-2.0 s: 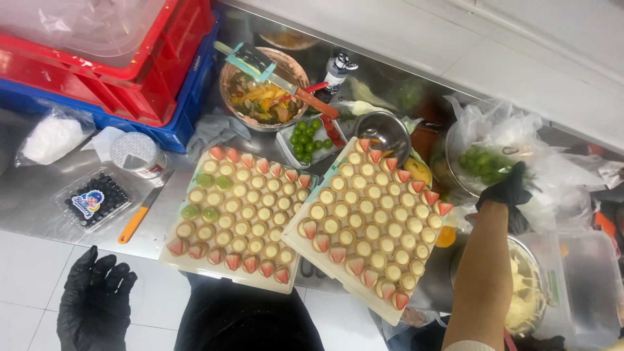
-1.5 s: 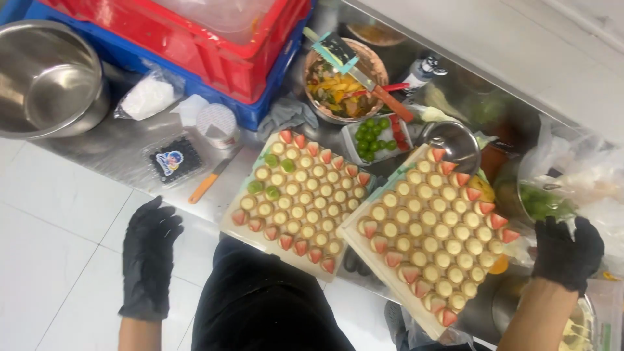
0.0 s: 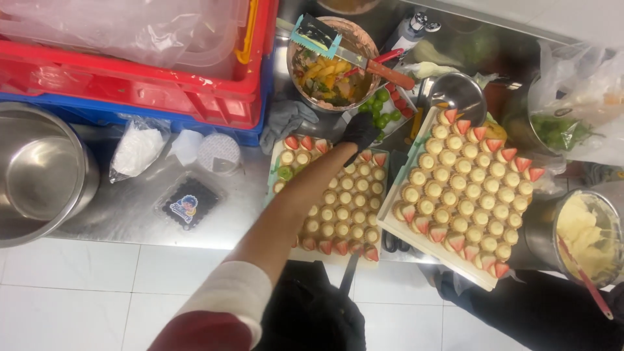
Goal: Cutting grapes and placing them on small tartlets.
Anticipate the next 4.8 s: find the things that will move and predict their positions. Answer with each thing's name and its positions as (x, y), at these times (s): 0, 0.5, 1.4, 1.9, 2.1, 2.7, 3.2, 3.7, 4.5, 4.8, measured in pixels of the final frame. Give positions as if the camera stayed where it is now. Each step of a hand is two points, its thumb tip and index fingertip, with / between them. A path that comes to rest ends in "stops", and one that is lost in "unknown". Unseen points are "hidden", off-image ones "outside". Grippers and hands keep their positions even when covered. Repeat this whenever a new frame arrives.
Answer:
orange-handled paring knife: hidden hidden (276, 250) (212, 269) (208, 266) (230, 279) (188, 292) (197, 280) (240, 291) (233, 294)
green grape, cut down to a half: hidden hidden (257, 226) (190, 273) (189, 269) (187, 266) (193, 276) (204, 283) (207, 273) (206, 275)
left hand: (381, 130)/(376, 120) (378, 123)/(378, 120) (260, 240)/(269, 211) (200, 278)/(194, 254) (202, 276)/(190, 255) (184, 276)/(185, 249) (193, 291)/(199, 262) (203, 296)/(208, 266) (208, 287)/(211, 256) (208, 291)/(210, 259)

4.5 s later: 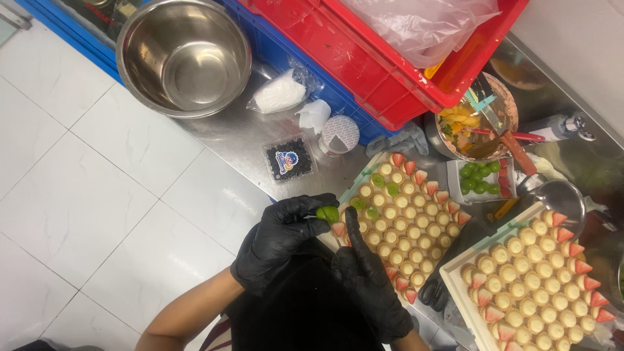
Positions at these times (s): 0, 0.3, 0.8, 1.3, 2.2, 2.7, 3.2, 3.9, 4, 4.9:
orange-handled paring knife: (342, 246) (339, 245) (333, 218) (368, 242) (393, 232) (389, 212) (398, 231) (364, 267) (362, 267) (370, 252)
green grape, cut down to a half: (328, 214) (325, 215) (333, 220) (346, 228) (353, 226) (331, 210) (344, 211) (360, 235) (360, 235) (359, 226)
left hand: (327, 225)/(334, 202) (324, 229)/(331, 204) (332, 228)/(339, 208) (339, 230)/(346, 222) (363, 235)/(369, 227) (330, 201)/(342, 200) (346, 215)/(351, 192) (357, 235)/(366, 225) (356, 235)/(365, 225) (356, 228)/(365, 217)
right hand: (341, 255)/(347, 221) (336, 253)/(346, 214) (337, 248)/(342, 208) (352, 244)/(355, 220) (380, 236)/(383, 231) (381, 223)/(387, 221) (386, 231)/(398, 216) (371, 266)/(374, 234) (369, 268)/(373, 236) (359, 262)/(376, 226)

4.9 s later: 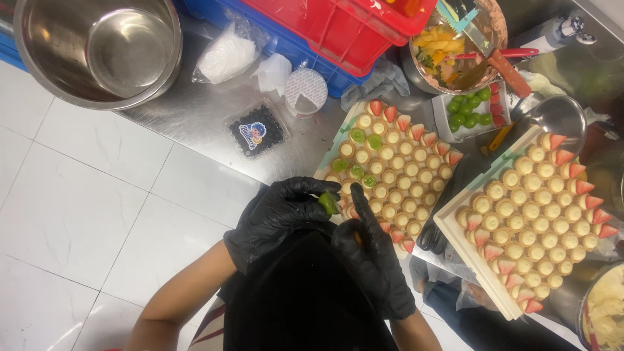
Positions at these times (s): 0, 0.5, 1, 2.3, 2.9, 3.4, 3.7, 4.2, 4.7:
orange-handled paring knife: (351, 224) (335, 222) (332, 213) (385, 204) (359, 208) (403, 157) (400, 143) (457, 143) hidden
green grape, cut down to a half: (329, 203) (331, 208) (330, 213) (340, 215) (350, 214) (396, 157) (397, 153) (392, 158) (392, 158)
left hand: (324, 207)/(335, 191) (328, 218)/(336, 196) (327, 226)/(334, 204) (335, 219)/(344, 195) (337, 221)/(344, 187) (339, 206)/(339, 178) (328, 200)/(328, 178) (321, 196)/(319, 174) (319, 202)/(318, 182)
right hand: (341, 238)/(354, 195) (343, 234)/(350, 193) (338, 237)/(348, 199) (363, 225)/(364, 197) (350, 222)/(358, 204) (384, 164)/(385, 161) (393, 154)/(399, 152) (462, 120)/(469, 116) (452, 135)/(457, 128)

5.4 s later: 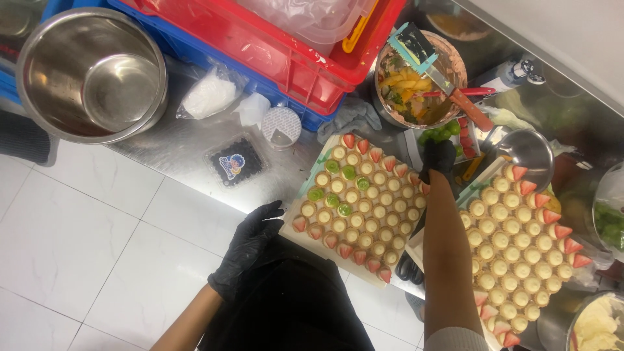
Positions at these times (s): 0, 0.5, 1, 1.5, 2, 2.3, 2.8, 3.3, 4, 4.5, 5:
orange-handled paring knife: hidden hidden (445, 168) (428, 179) (325, 236) (308, 247) (301, 239) (299, 235) (302, 254) (302, 255) (314, 239)
green grape, cut down to a half: hidden hidden hidden (436, 155) (305, 230) (292, 221) (297, 233) (282, 230) (282, 224) (282, 227) (298, 235)
left hand: (279, 225)/(281, 204) (281, 229)/(287, 208) (281, 232)/(293, 211) (290, 230)/(301, 213) (294, 231)/(312, 221) (290, 235)/(305, 206) (292, 246)/(301, 220) (279, 244)/(286, 217) (278, 238)/(287, 206) (278, 241)/(288, 212) (291, 249)/(302, 221)
right hand: (430, 137)/(437, 142) (440, 137)/(435, 141) (449, 142)/(439, 143) (448, 146)/(435, 152) (306, 247)/(315, 214) (320, 271)/(318, 232) (305, 258)/(318, 219) (302, 252)/(313, 215) (306, 269)/(319, 229) (303, 271)/(311, 230) (305, 258)/(319, 218)

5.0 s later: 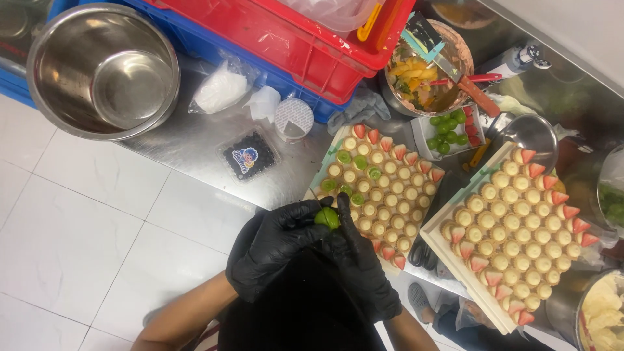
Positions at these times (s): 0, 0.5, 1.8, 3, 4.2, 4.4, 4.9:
orange-handled paring knife: (337, 224) (329, 222) (385, 216) (359, 259) (351, 258) (353, 257) (368, 237)
green grape, cut down to a half: (327, 218) (315, 207) (328, 218) (344, 234) (339, 244) (344, 241) (346, 205)
green grape half: hidden (329, 211) (371, 212) (377, 211) stops
left hand: (321, 231)/(328, 205) (320, 221)/(326, 193) (335, 222)/(344, 212) (345, 240)/(353, 228) (342, 249)/(347, 236) (346, 246)/(354, 229) (349, 215)/(353, 194)
right hand: (330, 243)/(342, 204) (333, 229)/(329, 204) (376, 218)/(379, 214) (365, 266)/(362, 234) (367, 266)/(353, 231) (362, 265)/(356, 225) (362, 276)/(358, 250)

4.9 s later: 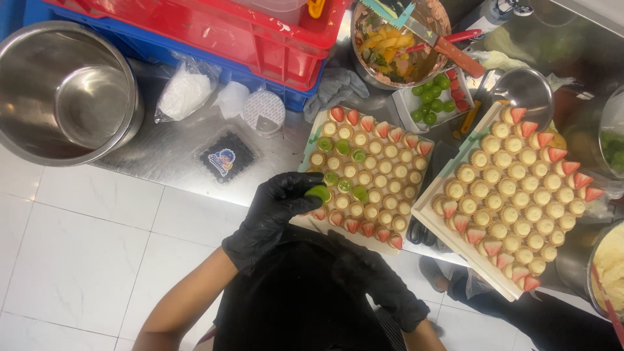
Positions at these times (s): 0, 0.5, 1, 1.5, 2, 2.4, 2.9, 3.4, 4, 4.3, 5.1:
orange-handled paring knife: (346, 222) (360, 204) (387, 159) (372, 150) (397, 139) (407, 115) (411, 110) (421, 121) (331, 216) (301, 227) (289, 221)
green grape, cut down to a half: (318, 193) (344, 210) (377, 162) (374, 161) (367, 161) stops
green grape: hidden hidden hidden hidden hidden hidden hidden hidden (295, 204) (280, 200) (279, 213)
left hand: (316, 204)/(320, 182) (336, 217)/(344, 209) (326, 198)/(330, 184) (280, 197)/(287, 184) (274, 195)/(278, 181) (265, 202)/(270, 187) (256, 207)/(264, 193) (268, 215)/(269, 201) (286, 210)/(302, 193) (275, 216)/(288, 184) (273, 231)/(279, 208)
right hand: (346, 262)/(339, 237) (346, 219)/(344, 209) (377, 166)/(380, 162) (371, 164)/(375, 157) (390, 141)/(393, 133) (409, 117)/(410, 117) (407, 113)/(417, 109) (412, 128)/(425, 120) (314, 236)/(325, 189) (310, 245)/(319, 205) (295, 238)/(299, 194)

